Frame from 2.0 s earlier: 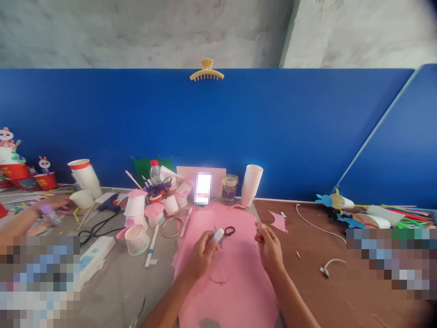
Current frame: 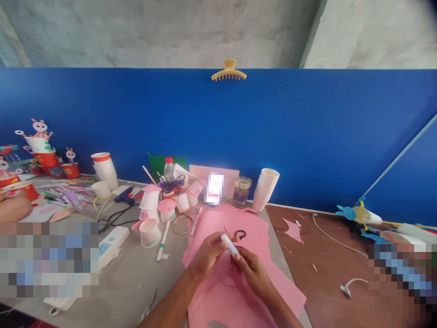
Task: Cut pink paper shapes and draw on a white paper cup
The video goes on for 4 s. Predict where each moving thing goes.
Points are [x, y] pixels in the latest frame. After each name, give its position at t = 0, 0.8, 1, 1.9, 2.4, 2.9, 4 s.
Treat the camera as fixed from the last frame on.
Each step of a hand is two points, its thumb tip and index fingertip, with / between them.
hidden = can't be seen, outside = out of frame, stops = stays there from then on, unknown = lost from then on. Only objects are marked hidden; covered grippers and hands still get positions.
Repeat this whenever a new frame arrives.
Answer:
white glue stick: [229, 245] [232, 247] [232, 248] [229, 246] [227, 243] [226, 241] [257, 246]
left hand: [227, 243]/[232, 239] [226, 242]/[232, 233] [226, 242]/[231, 236] [226, 239]/[229, 237] [222, 235]/[224, 232] [221, 234]/[224, 231] [234, 290]/[240, 272]
right hand: [235, 252]/[228, 255] [233, 254]/[231, 257] [233, 255]/[231, 257] [231, 258]/[236, 263] [233, 251]/[233, 263] [234, 249]/[233, 264] [267, 232]/[260, 241]

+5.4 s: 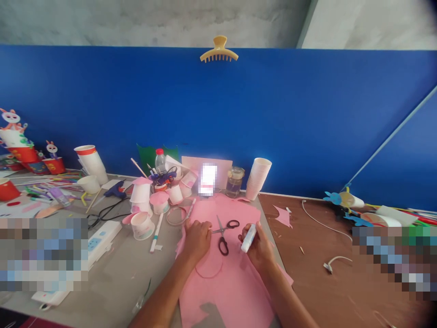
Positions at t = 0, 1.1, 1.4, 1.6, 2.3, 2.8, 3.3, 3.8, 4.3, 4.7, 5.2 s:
white glue stick: [249, 239] [231, 248] [227, 248] [230, 246] [230, 246] [230, 246] [224, 249] [222, 250] [225, 247] [220, 253] [223, 260]
left hand: [207, 229]/[213, 229] [213, 252]/[216, 247] [214, 251]/[216, 246] [213, 241]/[217, 241] [212, 250]/[217, 235] [212, 267]/[227, 246] [206, 255]/[219, 248] [207, 255]/[218, 249] stops
right hand: [257, 219]/[249, 230] [236, 235]/[231, 241] [232, 239]/[227, 242] [235, 237]/[229, 241] [237, 236]/[231, 241] [238, 235]/[232, 241] [228, 241]/[224, 244] [220, 252]/[219, 251] [223, 247]/[221, 243] [219, 255]/[217, 256] [221, 258]/[222, 260]

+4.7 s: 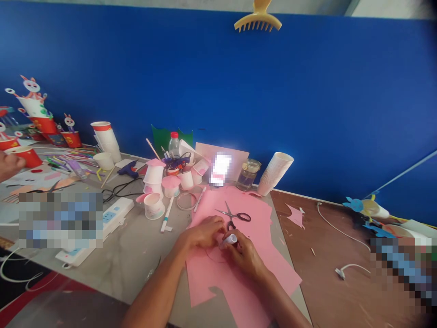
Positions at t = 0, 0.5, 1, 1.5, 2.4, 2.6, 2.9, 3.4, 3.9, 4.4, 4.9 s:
white glue stick: [229, 241] [232, 249] [231, 239] [239, 237] [229, 241] [231, 251] [240, 237] [233, 251] [230, 242] [236, 238] [239, 239]
right hand: [228, 243]/[226, 244] [231, 247]/[231, 249] [229, 242]/[227, 239] [235, 238]/[233, 235] [227, 243]/[226, 242] [228, 250]/[227, 252] [239, 236]/[237, 233] [232, 248]/[231, 250] [228, 246]/[225, 245] [235, 237]/[235, 234] [240, 238]/[239, 237]

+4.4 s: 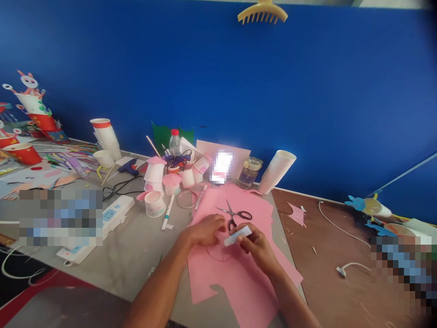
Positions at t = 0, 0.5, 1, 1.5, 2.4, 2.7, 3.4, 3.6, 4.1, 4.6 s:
white glue stick: [238, 236] [241, 238] [236, 243] [255, 218] [235, 217] stops
left hand: [216, 242]/[225, 236] [215, 241]/[224, 235] [215, 242]/[225, 236] [220, 233]/[225, 228] [235, 214]/[236, 218] [235, 214]/[235, 218] [235, 215]/[237, 218] stops
right hand: [236, 235]/[236, 233] [242, 236]/[241, 235] [234, 245]/[232, 248] [263, 221]/[259, 219] [243, 225]/[239, 229] [244, 225]/[242, 224] [241, 226]/[244, 227] [246, 223]/[240, 222] [244, 224]/[239, 227] [243, 225]/[241, 224]

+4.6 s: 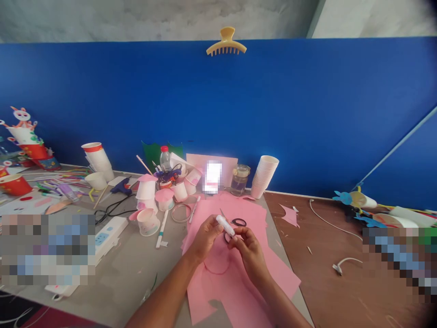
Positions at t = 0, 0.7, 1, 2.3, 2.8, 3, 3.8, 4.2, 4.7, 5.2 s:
white glue stick: [225, 225] [227, 227] [224, 225] [212, 218] stops
pink paper circle: [218, 260] [218, 260] [218, 260] [218, 260] [220, 253] [220, 254] [225, 235] [227, 234] stops
left hand: [224, 224]/[227, 223] [224, 224]/[228, 225] [221, 221]/[222, 221] [215, 251]/[212, 241] [213, 245]/[215, 241] [222, 244]/[226, 230] [222, 227]/[214, 231] [225, 228]/[217, 231] [226, 229]/[215, 232] [228, 232]/[225, 233]
right hand: [234, 233]/[233, 233] [236, 232]/[234, 235] [233, 237]/[235, 231] [229, 255]/[223, 255] [232, 244]/[226, 239] [231, 241]/[228, 241] [236, 240]/[236, 244] [235, 237]/[232, 236] [235, 235]/[233, 233] [235, 233]/[235, 235]

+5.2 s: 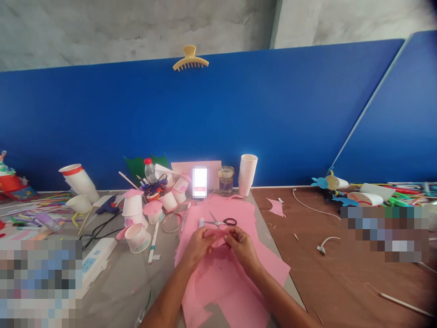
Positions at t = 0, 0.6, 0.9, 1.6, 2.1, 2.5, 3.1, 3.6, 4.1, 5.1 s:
pink paper circle: [218, 238] [217, 236] [220, 233] [221, 233] [221, 231] [207, 221] [224, 232] [223, 236] [219, 231] [228, 242]
left hand: [218, 234]/[216, 235] [218, 234]/[220, 238] [221, 235]/[220, 240] [223, 237]/[223, 239] [221, 236]/[222, 236] [207, 223]/[205, 232] [220, 233]/[223, 236] [223, 236]/[230, 238] [220, 236]/[224, 235] [219, 246]/[220, 250]
right hand: [224, 234]/[225, 236] [222, 237]/[222, 228] [225, 236]/[226, 226] [229, 234]/[229, 222] [229, 233]/[227, 224] [227, 234]/[226, 225] [228, 233]/[226, 228] [227, 237]/[226, 228] [229, 234]/[229, 224] [241, 225]/[226, 227]

